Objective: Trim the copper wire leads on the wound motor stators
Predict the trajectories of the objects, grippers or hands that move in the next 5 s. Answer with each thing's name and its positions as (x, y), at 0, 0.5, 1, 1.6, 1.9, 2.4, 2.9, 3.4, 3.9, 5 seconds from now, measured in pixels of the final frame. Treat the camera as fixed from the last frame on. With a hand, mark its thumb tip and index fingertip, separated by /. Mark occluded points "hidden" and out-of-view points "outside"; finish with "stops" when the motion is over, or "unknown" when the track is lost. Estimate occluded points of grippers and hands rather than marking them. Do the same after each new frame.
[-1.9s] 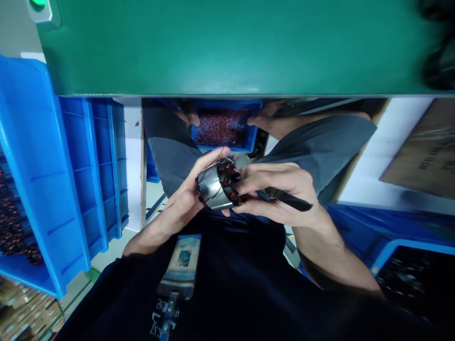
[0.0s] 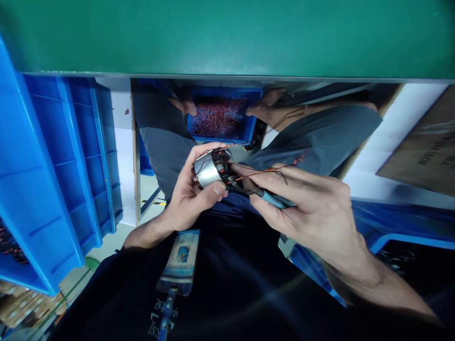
copper-wound motor stator: (213, 169) (217, 166) (224, 175) (222, 174) (220, 173) (227, 184) (226, 179) (204, 156) (213, 166) (216, 177)
blue-handled wire cutters: (257, 191) (257, 182) (262, 186) (258, 187) (256, 188) (259, 189) (256, 191) (227, 143) (248, 178) (248, 187)
left hand: (222, 183)/(222, 148) (211, 173)/(219, 147) (220, 179)/(230, 153) (218, 175)/(228, 157) (219, 178)/(228, 157) (220, 176)/(237, 171) (226, 172)/(224, 163) (195, 138)/(197, 145) (212, 161)/(211, 148) (212, 176)/(213, 161)
right hand: (251, 192)/(231, 172) (254, 186)/(240, 158) (253, 186)/(247, 155) (251, 184)/(242, 158) (247, 190)/(243, 157) (252, 189)/(242, 160) (250, 188)/(237, 156) (226, 152)/(214, 138) (246, 180)/(227, 148) (246, 188)/(225, 162)

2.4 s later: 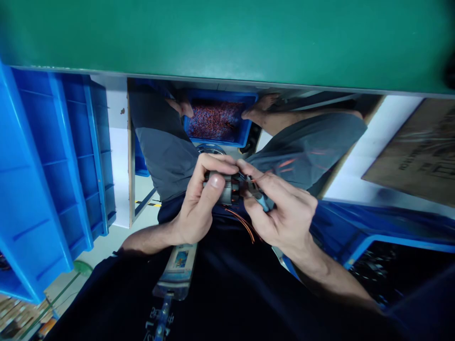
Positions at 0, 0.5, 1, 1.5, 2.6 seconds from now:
copper-wound motor stator: (223, 187) (222, 182) (200, 158) (209, 168) (212, 179)
blue-handled wire cutters: (255, 192) (252, 194) (224, 145) (244, 181) (243, 190)
left hand: (217, 179)/(234, 174) (223, 175)/(221, 166) (192, 139)/(194, 146) (209, 164)/(208, 150) (208, 178)/(210, 163)
right hand: (248, 192)/(239, 163) (246, 190)/(233, 160) (222, 154)/(210, 140) (241, 183)/(224, 151) (242, 190)/(222, 165)

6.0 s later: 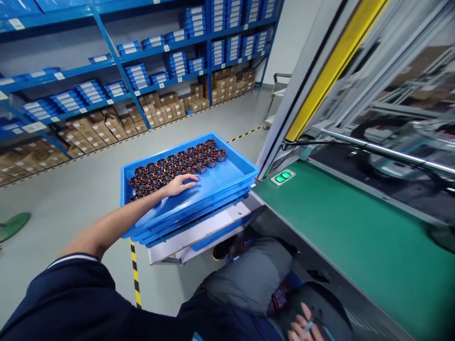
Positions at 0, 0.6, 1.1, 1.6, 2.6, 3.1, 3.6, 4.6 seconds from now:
blue-handled wire cutters: hidden (319, 272) (341, 217) stops
left hand: (197, 185)/(200, 182) (239, 203)/(244, 202) (252, 215)/(260, 209) (323, 227)/(328, 213) (355, 226)/(369, 234) (352, 261)/(379, 260) (351, 261)/(379, 257) (357, 252)/(379, 255)

